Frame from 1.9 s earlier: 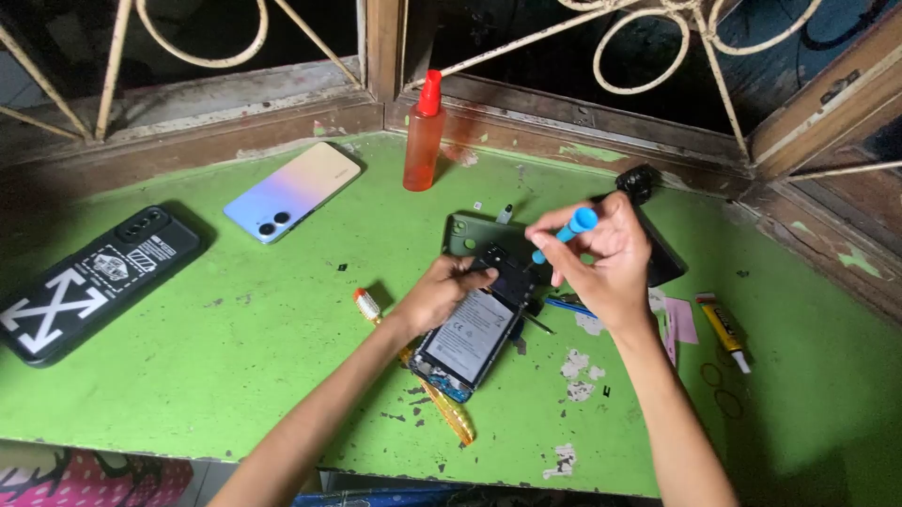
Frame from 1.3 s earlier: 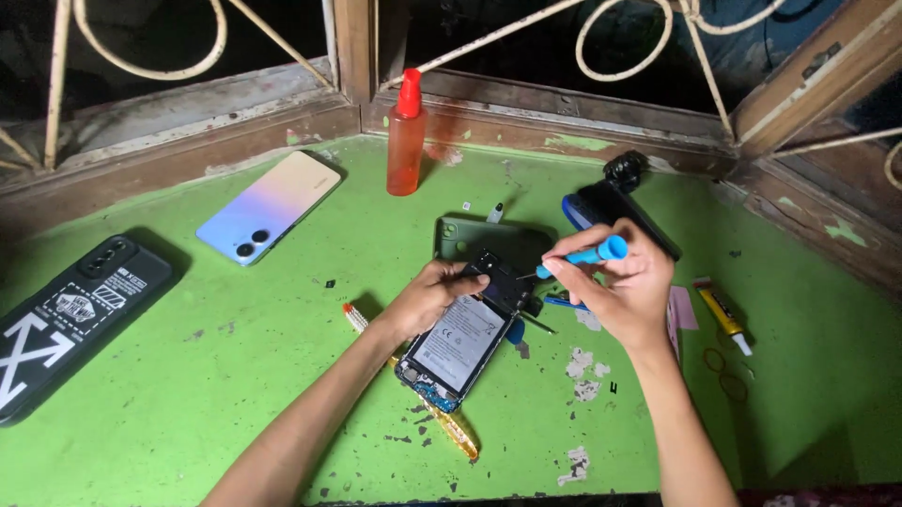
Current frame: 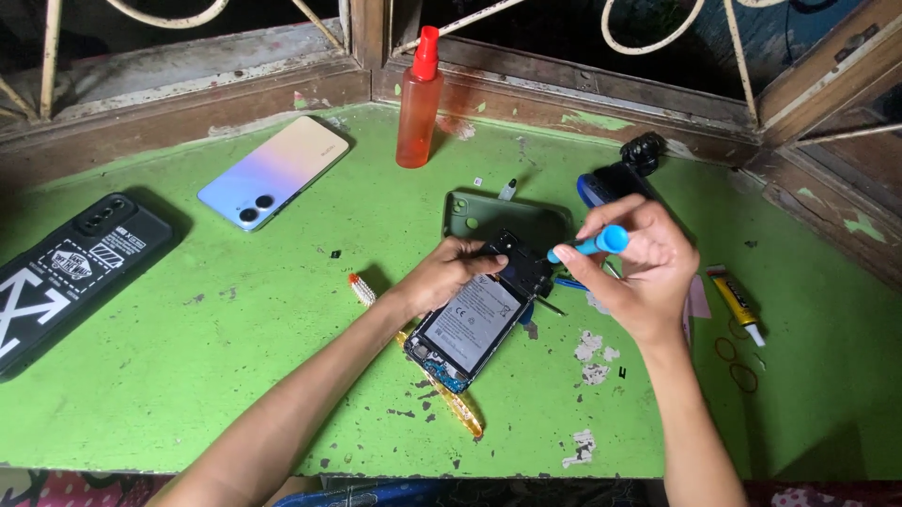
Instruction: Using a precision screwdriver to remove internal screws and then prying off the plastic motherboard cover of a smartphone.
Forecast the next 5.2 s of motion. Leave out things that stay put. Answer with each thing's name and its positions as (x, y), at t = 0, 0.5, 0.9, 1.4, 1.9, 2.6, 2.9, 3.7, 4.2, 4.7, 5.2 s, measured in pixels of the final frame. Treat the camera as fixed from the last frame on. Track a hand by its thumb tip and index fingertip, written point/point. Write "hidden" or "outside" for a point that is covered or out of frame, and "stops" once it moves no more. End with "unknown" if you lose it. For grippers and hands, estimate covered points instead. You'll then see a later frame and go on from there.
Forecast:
blue precision screwdriver: (582, 248) (576, 233) (589, 228) (598, 243) (582, 235) (612, 246) (596, 234) (599, 240) (594, 236) (596, 256) (597, 240)
left hand: (503, 256)/(502, 274) (503, 255)/(502, 272) (502, 255)/(499, 272) (506, 273)/(500, 288) (515, 275)/(508, 288) (518, 277)/(512, 289) (512, 277)/(507, 289) (520, 298)/(522, 283) (510, 299)/(519, 274) (514, 302)/(523, 278) (516, 306)/(525, 277)
right hand: (561, 251)/(599, 230) (573, 245)/(580, 219) (600, 231)/(597, 190) (573, 248)/(619, 231) (576, 247)/(568, 218) (570, 242)/(618, 221) (627, 243)/(638, 169) (589, 244)/(638, 197) (606, 243)/(615, 189) (566, 260)/(595, 244) (573, 258)/(585, 240)

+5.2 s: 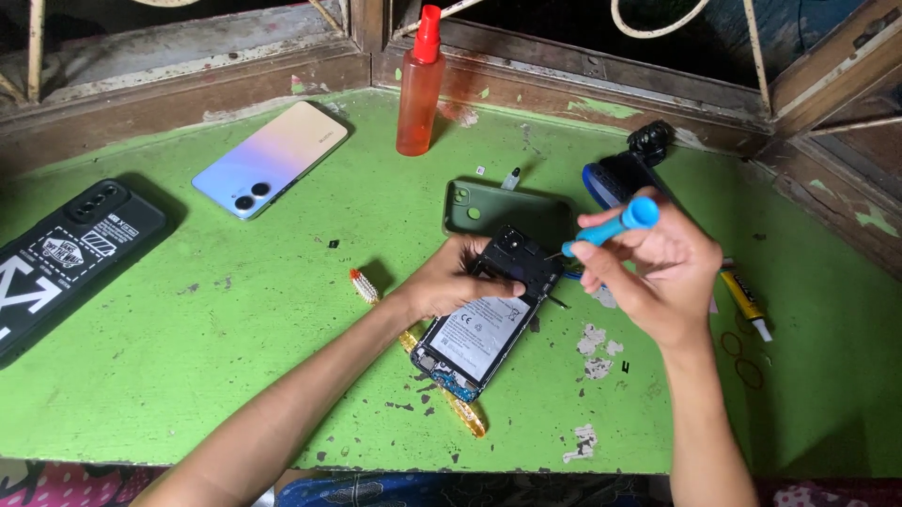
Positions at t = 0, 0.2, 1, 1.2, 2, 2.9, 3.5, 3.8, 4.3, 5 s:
blue precision screwdriver: (603, 231) (598, 256) (678, 186) (581, 226) (571, 231) (569, 229) (573, 229) (565, 219) (569, 230) (575, 222)
left hand: (518, 299)/(528, 269) (518, 297)/(526, 273) (509, 283)/(503, 247) (514, 277)/(518, 267) (522, 278)/(522, 263) (516, 238)/(517, 270) (511, 242)/(506, 278) (508, 233)/(505, 269) (509, 241)/(506, 263) (522, 281)/(521, 270)
right hand: (579, 250)/(591, 231) (559, 257)/(611, 248) (659, 196)/(652, 188) (537, 264)/(549, 216) (524, 268)/(532, 241) (528, 267)/(533, 255) (530, 266)/(537, 254) (517, 268)/(530, 213) (536, 242)/(543, 236) (538, 240)/(545, 227)

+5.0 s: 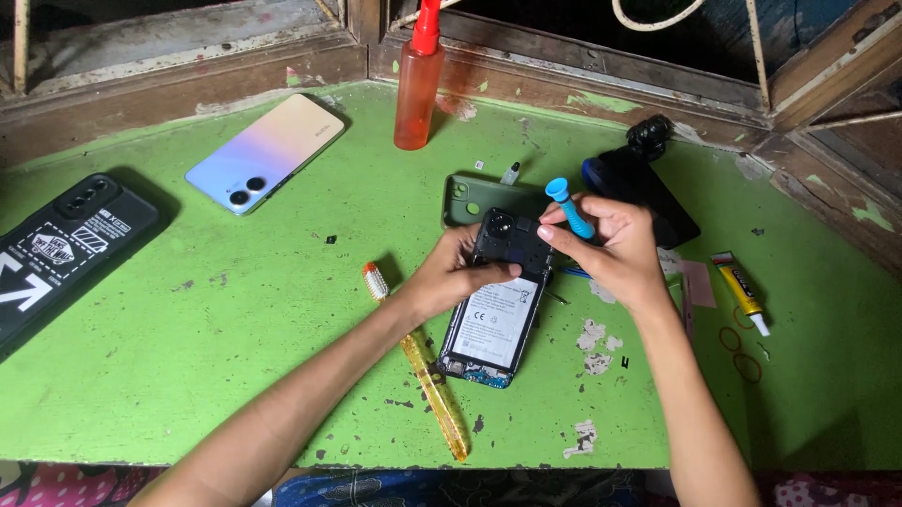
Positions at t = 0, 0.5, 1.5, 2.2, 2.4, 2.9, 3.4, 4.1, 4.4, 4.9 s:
blue precision screwdriver: (575, 217) (681, 174) (653, 221) (641, 224) (640, 228) (642, 235) (624, 243) (643, 224) (623, 240) (611, 246)
left hand: (521, 277)/(521, 266) (513, 277)/(520, 253) (515, 274)/(523, 252) (516, 272)/(520, 243) (514, 272)/(488, 226) (515, 280)/(521, 257) (516, 274)/(520, 248) (517, 278)/(521, 254) stops
right hand: (538, 235)/(544, 222) (667, 180)/(671, 159) (644, 227)/(731, 189) (626, 230)/(697, 195) (620, 235)/(696, 200) (620, 235)/(698, 209) (610, 248)/(659, 223) (679, 228)/(719, 164) (634, 238)/(648, 215) (622, 269)/(619, 242)

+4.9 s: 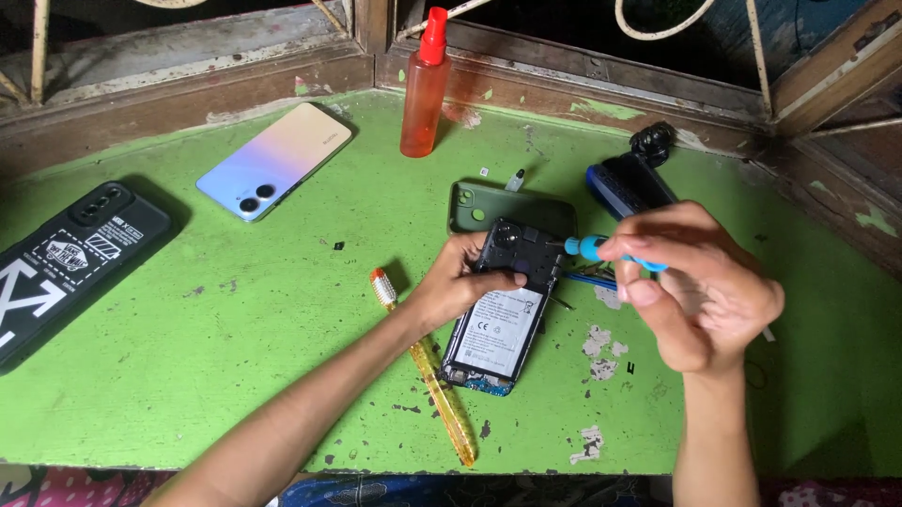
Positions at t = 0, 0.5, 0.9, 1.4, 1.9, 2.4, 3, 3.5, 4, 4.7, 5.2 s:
blue precision screwdriver: (617, 252) (615, 244) (597, 223) (615, 264) (630, 258) (635, 264) (633, 275) (631, 280) (629, 235) (601, 199) (616, 202)
right hand: (628, 275)/(626, 248) (600, 251)/(653, 209) (615, 229)/(612, 190) (604, 272)/(668, 232) (660, 255)/(669, 238) (649, 280)/(683, 231) (608, 280)/(636, 268) (602, 271)/(654, 267) (602, 213)/(654, 219) (580, 212)/(592, 195) (587, 204)/(631, 187)

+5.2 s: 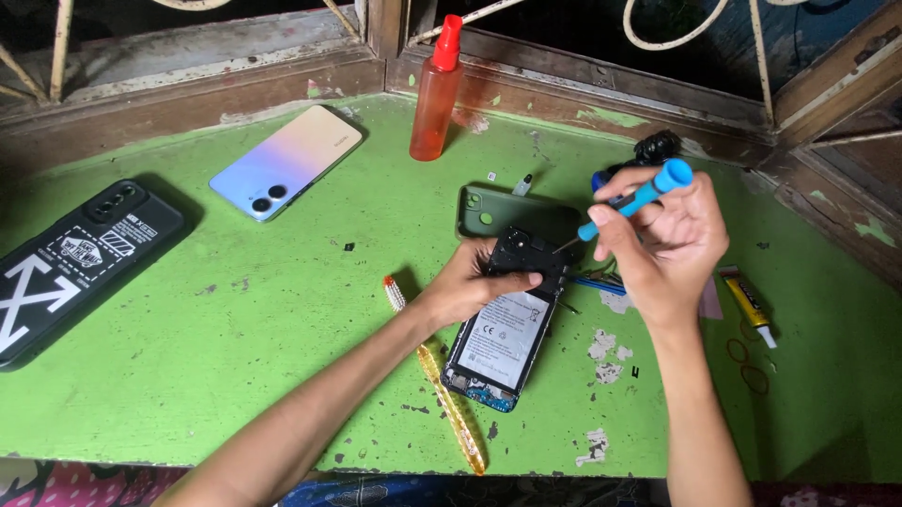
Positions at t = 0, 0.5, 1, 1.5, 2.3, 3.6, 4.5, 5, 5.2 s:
blue precision screwdriver: (627, 206) (636, 211) (636, 203) (634, 216) (636, 210) (590, 243) (579, 250) (570, 249) (569, 250)
left hand: (536, 290)/(541, 264) (536, 302)/(541, 262) (535, 296)/(538, 259) (538, 305)/(540, 267) (539, 311)/(547, 274) (542, 302)/(540, 274) (548, 307)/(544, 280) (543, 302)/(540, 275) (549, 307)/(547, 279)
right hand: (598, 208)/(642, 191) (609, 228)/(620, 191) (626, 218)/(632, 173) (621, 221)/(653, 165) (635, 208)/(648, 160) (562, 261)/(563, 248) (558, 263)/(557, 258) stops

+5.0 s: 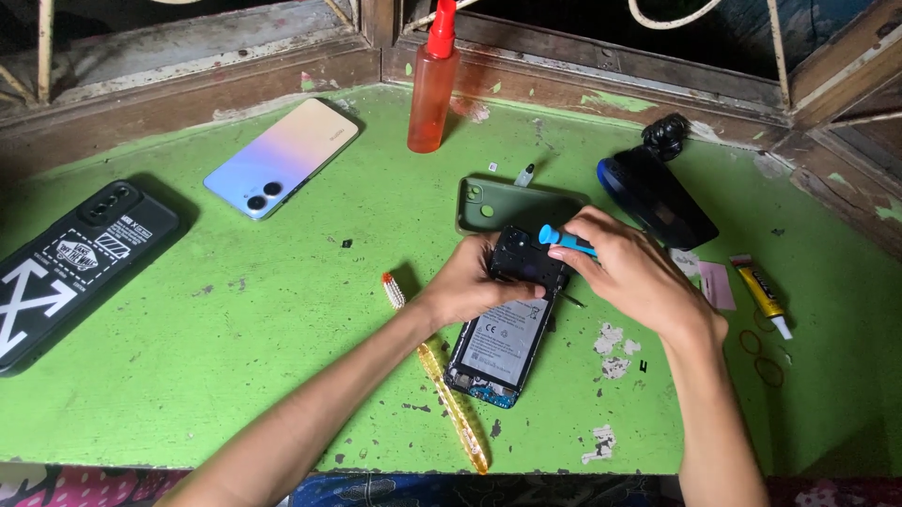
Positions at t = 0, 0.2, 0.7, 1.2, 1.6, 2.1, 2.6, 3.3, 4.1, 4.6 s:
blue precision screwdriver: (572, 242) (571, 243) (585, 260) (587, 260) (580, 247) (580, 254) (594, 244) (579, 246) (574, 255) (576, 255)
opened smartphone with exposed battery: (506, 317) (499, 324) (495, 338) (497, 334) (500, 330) (501, 329) (504, 325) stops
left hand: (544, 297)/(541, 270) (550, 303)/(547, 274) (542, 323)/(545, 296) (546, 315)/(548, 284) (544, 307)/(544, 282) (540, 305)/(539, 280) (540, 309)/(541, 280) (540, 295)/(540, 269) (535, 290)/(538, 268) (533, 289)/(537, 266)
right hand: (560, 252)/(560, 244) (563, 255)/(557, 246) (573, 284)/(551, 268) (560, 279)/(557, 275) (558, 266)/(557, 263) (550, 270)/(554, 272) (554, 275)/(558, 262) (553, 296)/(561, 260) (552, 290)/(543, 260) (553, 288)/(542, 257)

